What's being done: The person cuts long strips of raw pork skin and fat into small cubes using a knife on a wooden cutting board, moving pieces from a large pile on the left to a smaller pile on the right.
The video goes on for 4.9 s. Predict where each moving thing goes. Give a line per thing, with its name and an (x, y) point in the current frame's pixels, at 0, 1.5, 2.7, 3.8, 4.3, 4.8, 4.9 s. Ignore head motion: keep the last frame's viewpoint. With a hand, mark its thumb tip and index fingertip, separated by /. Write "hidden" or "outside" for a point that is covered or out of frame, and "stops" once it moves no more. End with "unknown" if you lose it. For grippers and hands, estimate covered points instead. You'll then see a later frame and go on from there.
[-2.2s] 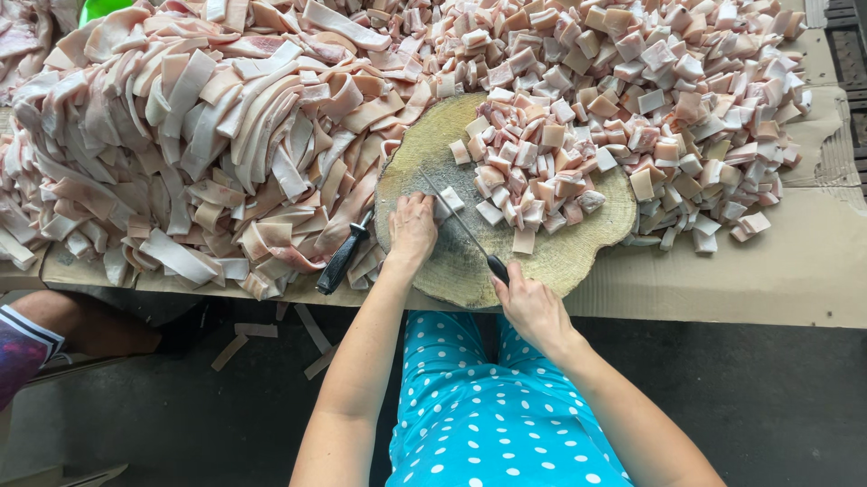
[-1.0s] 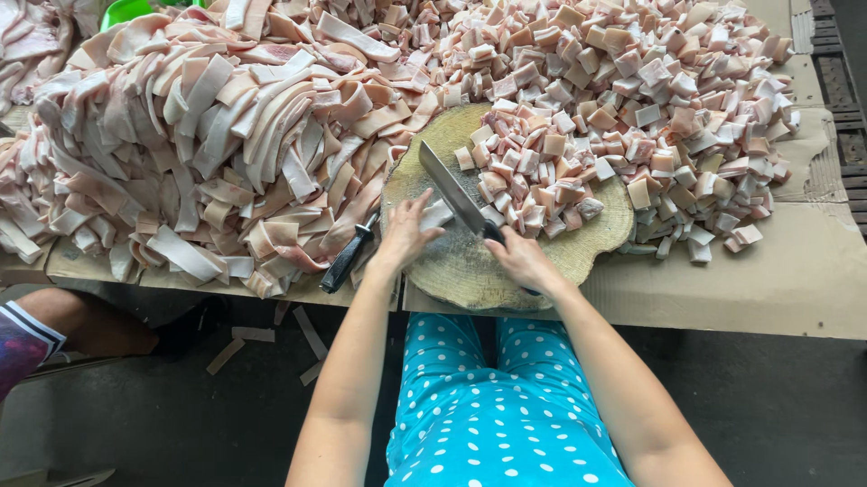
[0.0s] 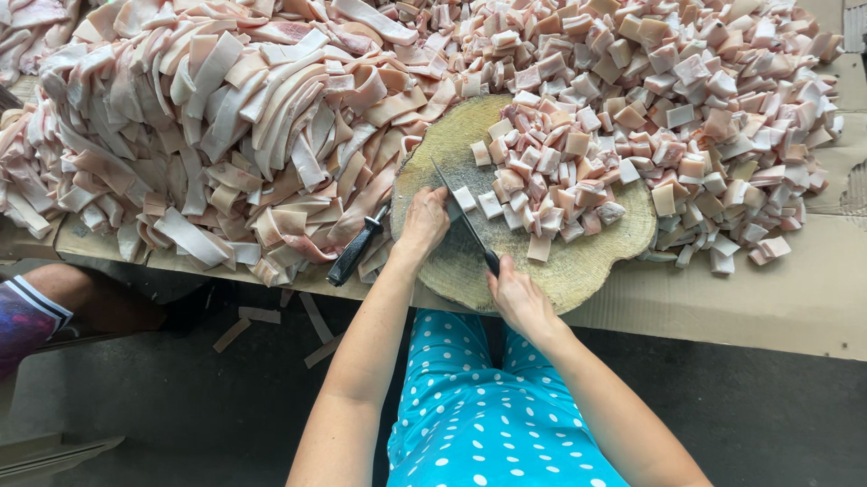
black-handled kitchen knife: (473, 231) (484, 260) (510, 182) (508, 192) (493, 212) (522, 208) (519, 209)
long pale pork skin strip: hidden hidden hidden hidden (373, 109) (451, 193) (438, 218)
left hand: (437, 203)/(447, 195) (440, 213)/(442, 212) (456, 211)/(451, 197) (377, 125)/(373, 109) (386, 121)/(379, 121) (438, 193)/(437, 194) (417, 221)/(414, 207)
right hand: (490, 274)/(506, 268) (501, 307)/(519, 305) (509, 201)/(510, 208) (519, 237)/(537, 235) (507, 254)/(524, 249) (537, 249)/(554, 250) (536, 251)/(553, 248)

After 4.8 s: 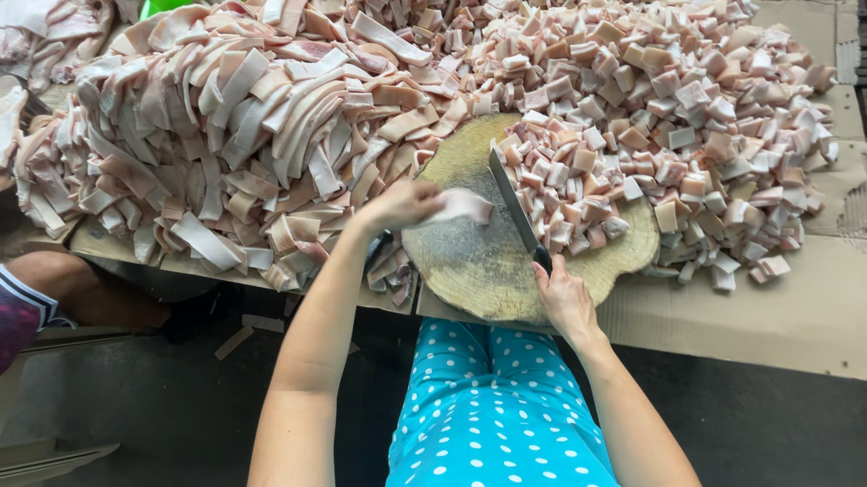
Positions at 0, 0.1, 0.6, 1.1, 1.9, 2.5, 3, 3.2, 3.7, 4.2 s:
black-handled kitchen knife: (522, 223) (519, 225) (517, 233) (502, 250) (503, 203) (493, 264) (455, 192) (463, 189) (494, 240) (482, 266)
long pale pork skin strip: (454, 206) (439, 229) (437, 224) (434, 229) (434, 227) (423, 239) (418, 241) (419, 234) (432, 230) (422, 234)
left hand: (441, 205)/(440, 205) (419, 231)/(416, 217) (476, 230)/(473, 202) (471, 223)/(476, 211) (462, 233)/(455, 202) (451, 227)/(457, 213) (453, 227)/(457, 211) (461, 227)/(461, 205) (443, 243)/(435, 211) (440, 228)/(444, 221)
right hand: (535, 264)/(551, 266) (534, 266)/(550, 264) (529, 276)/(545, 278) (516, 296)/(534, 294) (513, 247)/(530, 239) (513, 312)/(528, 306) (468, 228)/(484, 223) (477, 220)/(489, 211) (513, 282)/(529, 279) (499, 310)/(515, 305)

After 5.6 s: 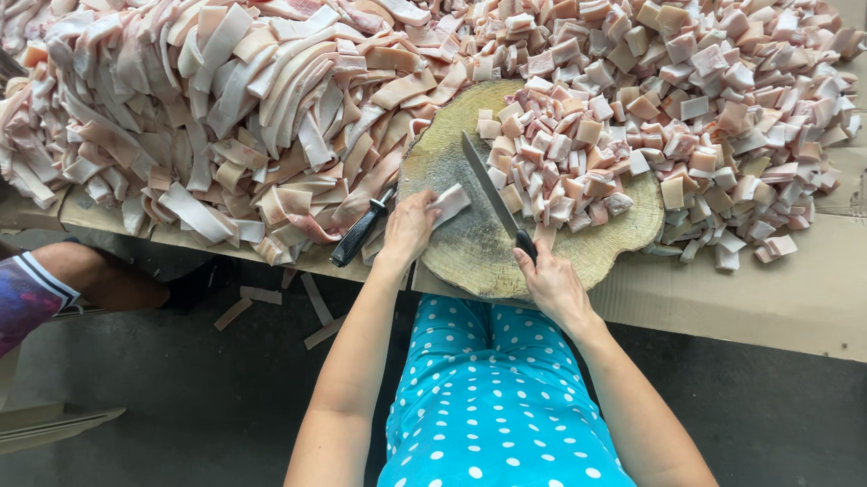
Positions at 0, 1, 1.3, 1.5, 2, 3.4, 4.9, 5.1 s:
black-handled kitchen knife: (501, 211) (471, 199) (456, 167) (457, 158) (492, 211) (477, 218) (481, 215) (468, 187)
long pale pork skin strip: (439, 210) (444, 193) (444, 188) (448, 192) (448, 193) (444, 188) (457, 189) (456, 192)
left hand: (438, 211)/(434, 196) (447, 185)/(452, 184) (448, 181)/(453, 180) (443, 182)/(452, 174) (440, 185)/(444, 179) (437, 176)/(441, 172) (443, 189)/(452, 183) (446, 186)/(456, 182)
right hand: (517, 248)/(534, 243) (487, 239)/(504, 235) (470, 205)/(487, 202) (472, 198)/(487, 194) (512, 252)/(529, 250) (492, 258)/(508, 250) (499, 260)/(517, 256) (485, 229)/(502, 225)

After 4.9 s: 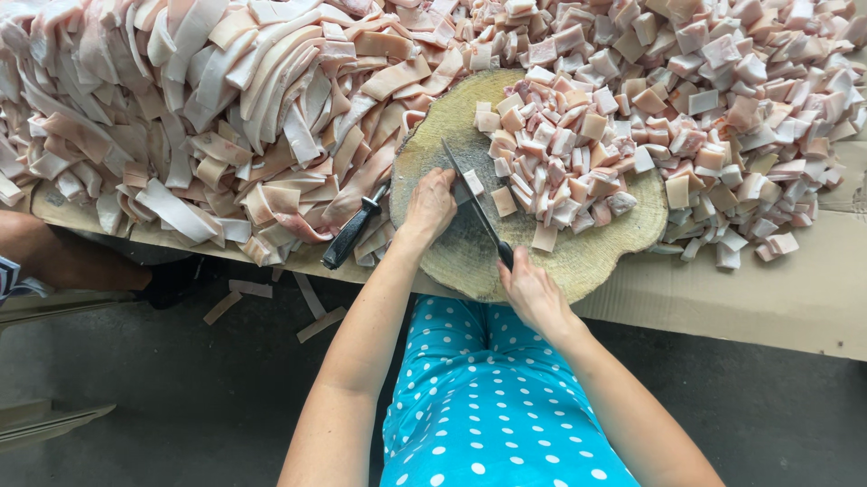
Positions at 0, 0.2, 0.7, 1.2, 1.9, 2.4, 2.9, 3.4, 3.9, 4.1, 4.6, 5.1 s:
black-handled kitchen knife: (482, 218) (469, 188) (475, 174) (487, 229) (463, 191) (444, 157) (562, 164) (525, 172) (497, 194) (506, 196) (514, 201) (515, 204)
long pale pork skin strip: (457, 189) (457, 192) (454, 192) (453, 187) (452, 186) (444, 173) (468, 175) hidden hidden hidden hidden hidden
pork skin strip with pointed end: hidden hidden hidden hidden hidden hidden hidden hidden hidden (349, 155) (409, 165) (444, 189)
left hand: (443, 189)/(452, 183) (445, 187)/(456, 181) (445, 190)/(456, 172) (442, 184)/(444, 173) (438, 188)/(447, 179) (436, 180)/(440, 170) (459, 170)/(463, 156) (462, 180)/(460, 143) (345, 160)/(339, 151) (348, 158)/(346, 153) (413, 137)/(417, 117) (438, 209)/(426, 181)
right hand: (501, 265)/(519, 261) (487, 232)/(504, 228) (484, 199)/(495, 201) (506, 274)/(525, 271) (483, 233)/(500, 226) (458, 200)/(476, 193) (561, 211)/(577, 209) (528, 229)/(544, 225) (510, 239)/(529, 238) (519, 238)/(540, 238) (527, 242)/(545, 240) (526, 250)/(544, 245)

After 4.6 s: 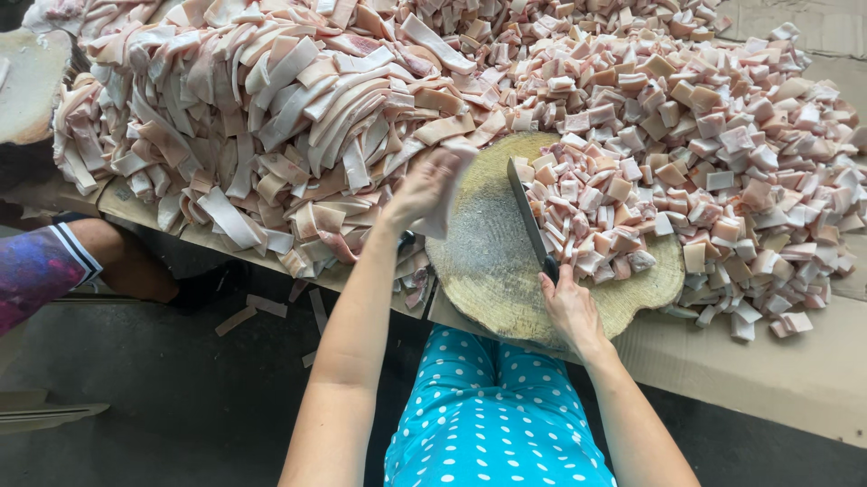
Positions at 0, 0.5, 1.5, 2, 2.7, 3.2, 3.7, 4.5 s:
black-handled kitchen knife: (535, 235) (536, 238) (521, 260) (495, 204) (513, 256) (503, 254) (480, 196) (510, 261)
pork skin strip with pointed end: (442, 193) (471, 219) (461, 233) (461, 232) (457, 229) stops
left hand: (449, 169)/(453, 152) (463, 236)/(454, 209) (489, 220)/(490, 218) (490, 222)/(492, 219) (481, 239)/(474, 217) (475, 223)/(474, 226) (481, 234)/(482, 226) (471, 239)/(465, 217)
right hand: (544, 274)/(561, 274) (543, 280)/(559, 278) (536, 308)/(553, 305) (507, 243)/(524, 238) (529, 299)/(546, 299) (516, 302)/(534, 297) (490, 234)/(507, 229) (524, 307)/(538, 304)

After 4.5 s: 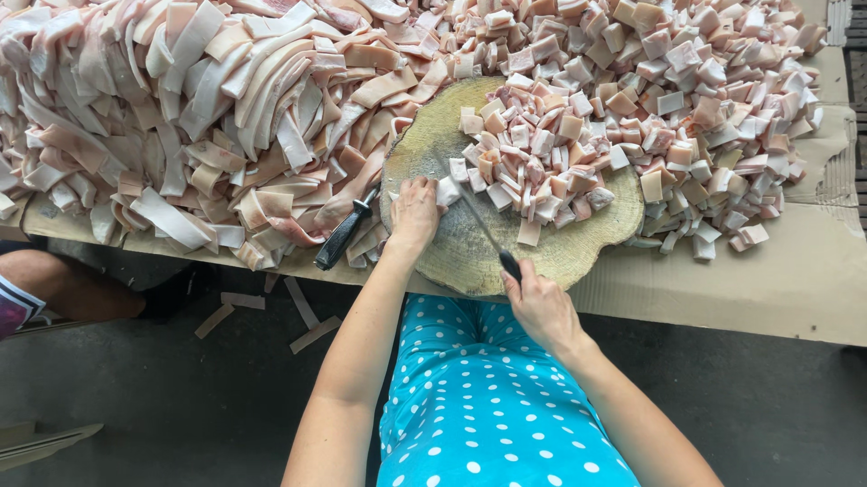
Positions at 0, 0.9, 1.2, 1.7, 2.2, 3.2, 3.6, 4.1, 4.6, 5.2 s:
black-handled kitchen knife: (485, 230) (440, 185) (435, 176) (477, 209) (480, 226) (497, 199) (501, 227) (499, 205) (487, 236) (462, 188)
pork skin strip with pointed end: (427, 196) (420, 196) (417, 195) (434, 211) (441, 214) (443, 234) (445, 226) (457, 196) (446, 189) (442, 186)
left hand: (444, 211)/(435, 189) (437, 211)/(436, 196) (439, 207)/(436, 190) (460, 223)/(450, 195) (464, 229)/(456, 198) (450, 253)/(441, 217) (450, 242)/(441, 215) (453, 213)/(448, 180) (449, 199)/(451, 187) (448, 191)/(453, 190)
right hand: (504, 275)/(518, 270) (460, 227)/(476, 218) (457, 218)/(473, 209) (493, 243)/(509, 235) (497, 268)/(515, 261) (517, 247)/(533, 243) (519, 266)/(534, 257) (514, 244)/(527, 238) (504, 283)/(522, 283) (479, 227)/(495, 220)

